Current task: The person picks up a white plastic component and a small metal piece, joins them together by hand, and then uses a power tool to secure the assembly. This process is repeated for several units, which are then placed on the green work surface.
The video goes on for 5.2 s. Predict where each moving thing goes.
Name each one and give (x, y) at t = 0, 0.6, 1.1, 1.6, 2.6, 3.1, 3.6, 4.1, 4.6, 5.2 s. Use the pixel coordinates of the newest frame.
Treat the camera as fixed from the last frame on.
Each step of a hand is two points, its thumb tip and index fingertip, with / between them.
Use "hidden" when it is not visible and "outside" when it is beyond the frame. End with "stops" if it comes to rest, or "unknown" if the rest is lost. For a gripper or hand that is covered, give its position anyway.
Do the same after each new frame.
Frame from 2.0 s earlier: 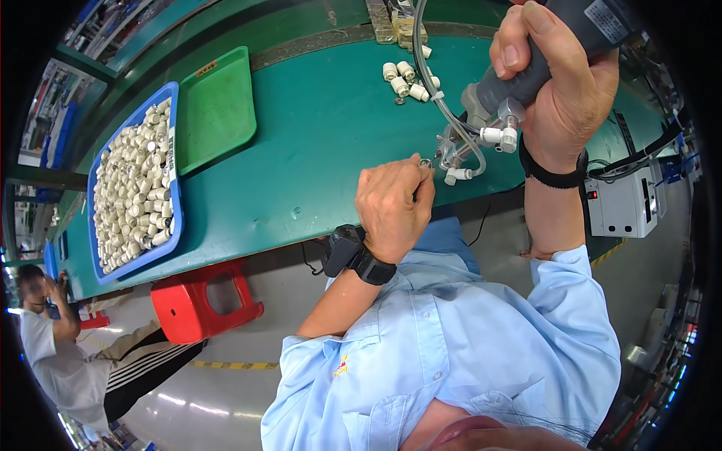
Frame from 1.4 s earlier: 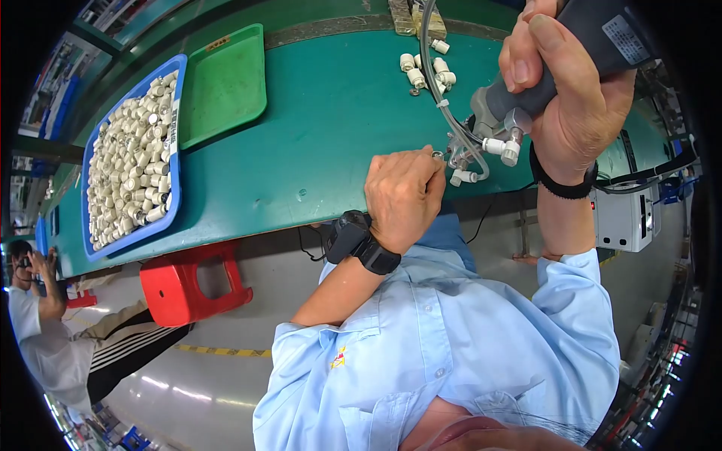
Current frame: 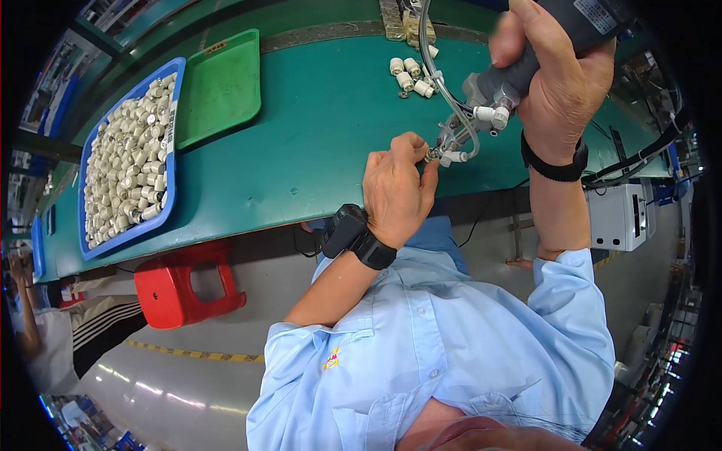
grey electric screwdriver: (523, 70) (513, 70) (571, 55) (625, 79) (624, 57) stops
white plastic component with metal top: (433, 156) (431, 153) (431, 157) (392, 130) (319, 89) stops
white plastic component with metal top: (431, 51) (431, 51) (431, 51) (431, 51) (444, 96) (423, 178) (425, 184) (428, 188) (424, 192) (427, 201)
left hand: (428, 165)/(418, 141) (429, 167)/(419, 141) (423, 160)/(419, 134) (350, 74)/(352, 58) (449, 102)/(440, 70) (436, 188)/(433, 156) (429, 190)/(421, 169) (434, 199)/(428, 178) (429, 206)/(422, 185) (432, 211)/(424, 188)
right hand: outside (572, 46)/(564, 26) outside unknown

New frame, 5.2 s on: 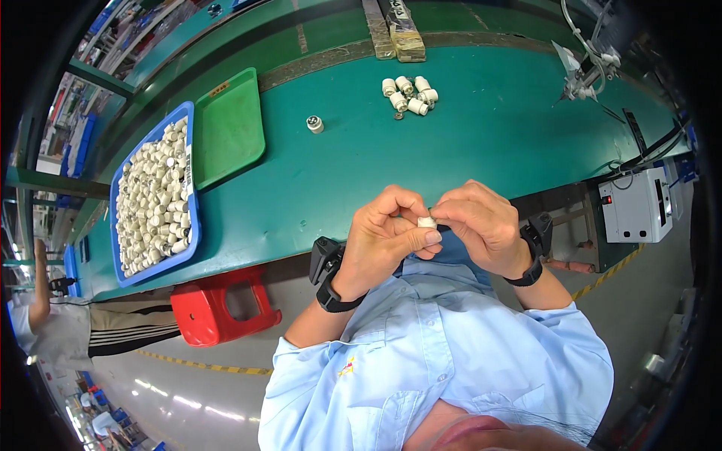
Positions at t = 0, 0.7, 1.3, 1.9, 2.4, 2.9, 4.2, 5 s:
grey electric screwdriver: (615, 36) (615, 36) (615, 36) (617, 37) (529, 50) (490, 75) (492, 68) (464, 77)
white plastic component with metal top: (426, 223) (427, 225) (430, 197) (412, 180) stops
left hand: (432, 233)/(422, 212) (435, 236)/(421, 212) (432, 212)/(427, 207) (417, 188)/(413, 187) (420, 186)/(417, 188) (417, 190)/(416, 182) (420, 185)/(401, 169) (419, 191)/(402, 171)
right hand: (443, 215)/(440, 210) (444, 223)/(439, 218) (470, 185)/(475, 165) unknown

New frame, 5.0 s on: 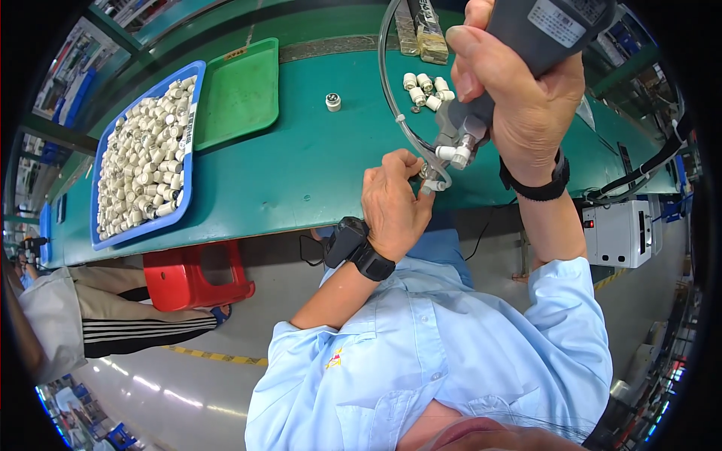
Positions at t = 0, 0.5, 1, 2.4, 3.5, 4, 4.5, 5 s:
grey electric screwdriver: (496, 81) (599, 66) (609, 94) (618, 68) stops
white plastic component with metal top: (425, 173) (395, 150) hidden (346, 120) stops
white plastic component with metal top: (417, 96) (417, 96) hidden (419, 191) (429, 207) (419, 209) (414, 212) (422, 225)
left hand: (422, 184)/(412, 160) (388, 154)/(393, 131) (406, 101)/(421, 95) (426, 199)/(425, 179) (431, 215)/(426, 199) (425, 220)/(420, 200) (418, 222)/(413, 201) (422, 229)/(421, 209)

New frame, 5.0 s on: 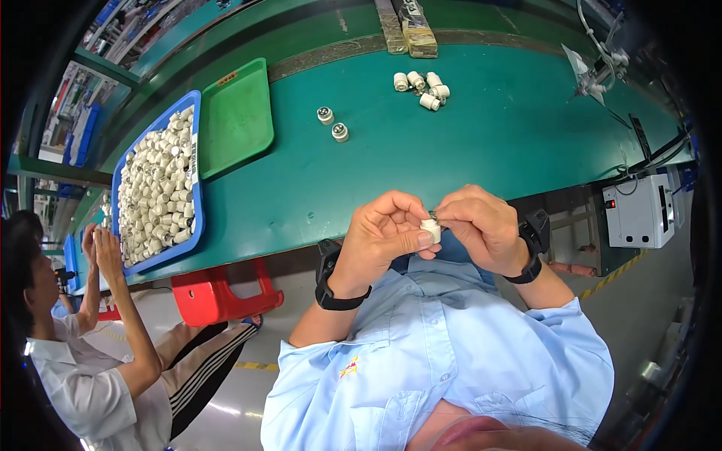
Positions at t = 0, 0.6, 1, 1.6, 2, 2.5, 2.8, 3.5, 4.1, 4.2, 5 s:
grey electric screwdriver: (623, 43) (623, 43) (623, 43) (623, 43) (623, 43) (631, 45) (607, 39) (512, 85) (482, 99) (477, 102) (503, 101)
white plastic component with metal top: (430, 230) (433, 231) (435, 229) (439, 223) (445, 195) (427, 185) stops
left hand: (426, 236)/(424, 215) (434, 235)/(427, 216) (434, 240)/(426, 213) (435, 232)/(431, 209) (433, 206)/(436, 204) (428, 193)/(424, 198) (427, 190)/(424, 198) (430, 192)/(426, 199) (430, 200)/(426, 197) (430, 201)/(426, 196) (432, 188)/(414, 174)
right hand: (443, 220)/(443, 213) (446, 225)/(441, 220) (447, 232)/(442, 225) (448, 227)/(448, 207) (463, 194)/(468, 171) unknown

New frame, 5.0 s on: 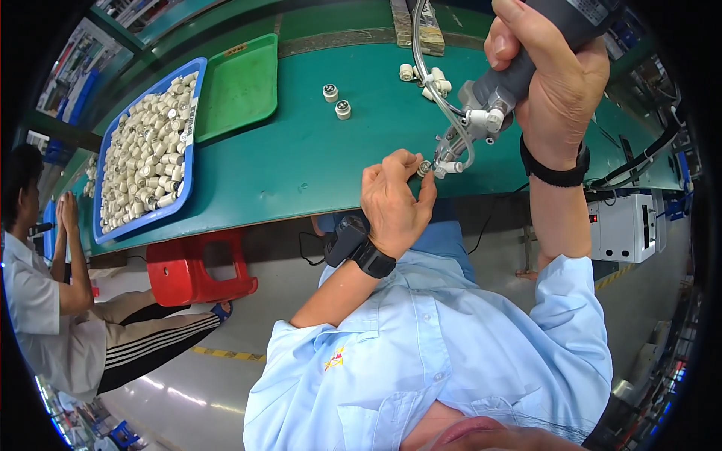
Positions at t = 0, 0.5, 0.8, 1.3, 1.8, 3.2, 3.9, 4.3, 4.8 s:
grey electric screwdriver: (517, 74) (502, 79) (483, 83) (601, 53) (621, 75) (626, 68) stops
white plastic component with metal top: (424, 169) (426, 170) (424, 172) (417, 158) (350, 115) stops
white plastic component with metal top: (431, 94) (431, 94) (431, 94) (431, 94) (431, 94) (438, 177) (428, 197) (433, 204) (430, 214)
left hand: (426, 175)/(412, 156) (423, 181)/(413, 158) (423, 186)/(413, 157) (406, 163)/(409, 144) (432, 112)/(446, 96) (455, 183)/(459, 160) (447, 203)/(447, 175) (444, 209)/(444, 191) (440, 212)/(441, 195)
right hand: outside (482, 9)/outside (439, 30)/outside unknown

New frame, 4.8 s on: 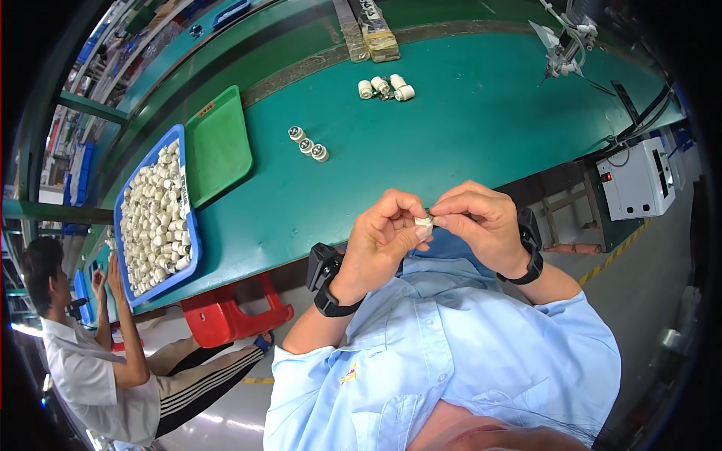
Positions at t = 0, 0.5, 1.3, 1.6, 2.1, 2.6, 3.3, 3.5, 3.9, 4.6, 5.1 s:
grey electric screwdriver: (589, 14) (589, 14) (589, 14) (589, 14) (589, 14) (530, 8) (441, 77) (435, 75) (433, 76) (450, 74) (433, 66)
white plastic component with metal top: (424, 225) (424, 230) (426, 223) (432, 212) (387, 183) (405, 174) stops
left hand: (424, 229)/(421, 213) (423, 232)/(419, 216) (426, 231)/(421, 210) (421, 220)/(425, 209) (387, 192)/(388, 191) (407, 185)/(403, 185) (409, 195)/(404, 178) (407, 197)/(403, 180) (406, 196)/(402, 181) (408, 189)/(402, 180) (403, 188)/(402, 188)
right hand: (440, 219)/(435, 210) (436, 223)/(435, 217) (441, 222)/(438, 213) (437, 209)/(438, 187) unknown

